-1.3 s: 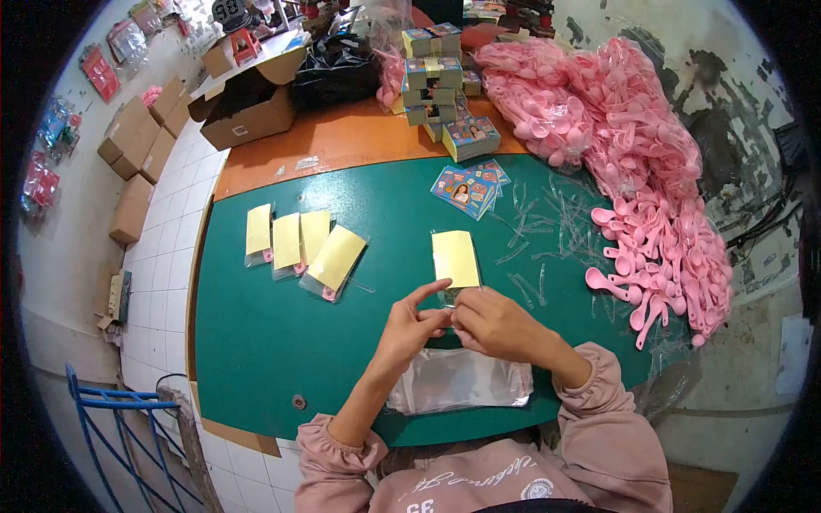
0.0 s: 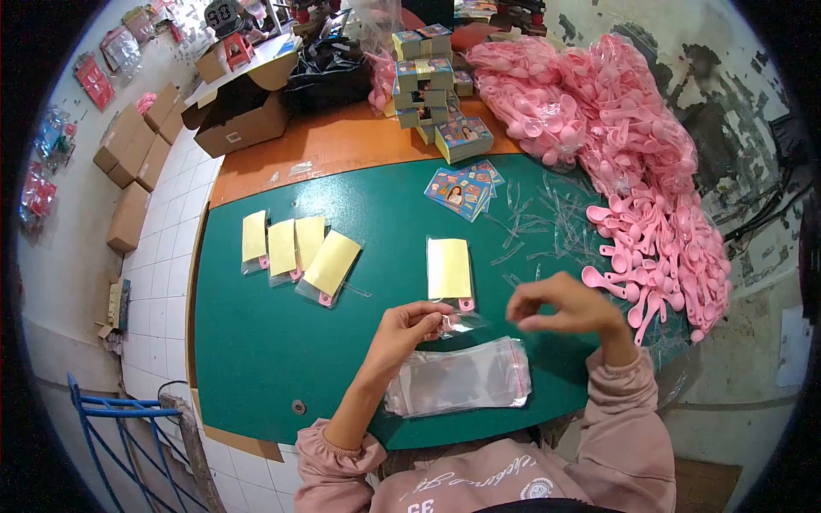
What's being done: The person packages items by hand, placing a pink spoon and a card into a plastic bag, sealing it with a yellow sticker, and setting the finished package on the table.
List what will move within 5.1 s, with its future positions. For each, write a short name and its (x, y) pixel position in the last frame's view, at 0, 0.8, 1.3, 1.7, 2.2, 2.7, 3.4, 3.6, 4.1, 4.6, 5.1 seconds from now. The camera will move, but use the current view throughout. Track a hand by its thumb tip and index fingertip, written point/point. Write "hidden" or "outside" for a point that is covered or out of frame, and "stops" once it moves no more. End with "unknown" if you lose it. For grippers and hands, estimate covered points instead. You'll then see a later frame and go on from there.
bagged spoon with yellow-backed card: (450, 274) (454, 268) (452, 274) (446, 276) (449, 275) (368, 253) (351, 251) stops
pink plastic spoon: hidden hidden hidden hidden hidden hidden hidden (603, 226) (524, 286) (510, 294) (482, 328)
clear plastic bag: hidden hidden hidden hidden hidden hidden (475, 374) (474, 371) (468, 350) stops
left hand: (438, 315)/(448, 310) (441, 319)/(440, 299) (447, 317)/(440, 311) (443, 307)/(427, 306) (443, 305)/(437, 285) (361, 274)/(363, 266) (481, 347)/(479, 334) (484, 350)/(479, 339) (470, 323)/(473, 304) (467, 323)/(467, 293) (474, 313)/(480, 295)
right hand: (526, 324)/(518, 312) (477, 304)/(480, 296) (478, 296)/(480, 301) (476, 294)/(481, 291) (477, 294)/(471, 272) (574, 234)/(567, 224) (652, 208)/(658, 204) (637, 219)/(641, 219) (564, 265)/(567, 266) (552, 273)/(556, 273) (517, 294)/(521, 292)

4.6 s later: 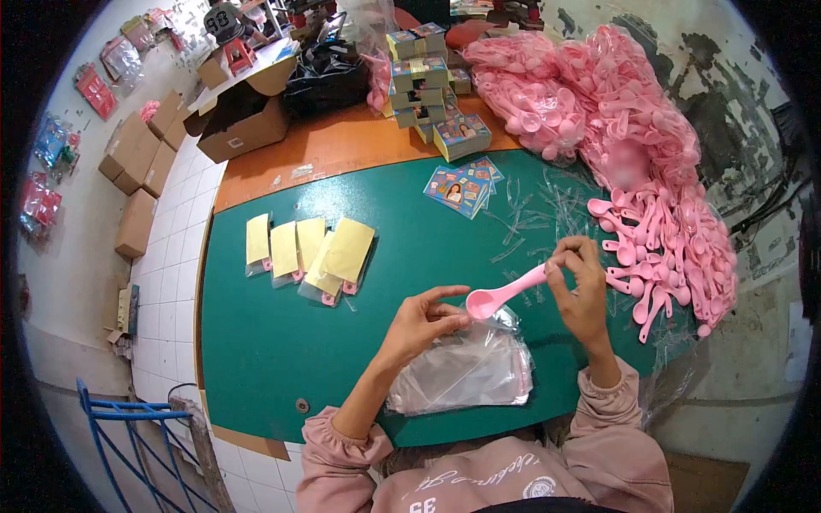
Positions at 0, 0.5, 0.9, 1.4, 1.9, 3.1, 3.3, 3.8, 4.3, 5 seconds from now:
pink plastic spoon: (508, 291) (480, 326) (474, 333) (391, 276) (409, 291) (431, 312) (435, 316) (451, 330) (470, 304) (472, 274)
clear plastic bag: (464, 349) (463, 342) (469, 336) (394, 256) (422, 272) (446, 303) (451, 305) (464, 325) (473, 294) (456, 257)
printed card with yellow back: (455, 190) (455, 190) (455, 190) (455, 190) (469, 178) (483, 274) (490, 277) (489, 304) (468, 286) (454, 244)
left hand: (466, 320)/(466, 291) (472, 310)/(478, 292) (480, 299)/(494, 308) (368, 235)/(397, 231) (417, 239)/(433, 248) (463, 281)/(466, 279) (465, 284)/(468, 281) (476, 301)/(467, 250) (435, 302)/(437, 269) (442, 307)/(438, 277)
right hand: (549, 268)/(554, 268) (514, 290)/(519, 288) (503, 303)/(510, 292) (525, 188)/(529, 174) (490, 176)/(491, 164) (492, 260)/(486, 247) (501, 260)/(501, 247) (483, 302)/(489, 289) (495, 290)/(506, 289) (462, 326)/(463, 310)

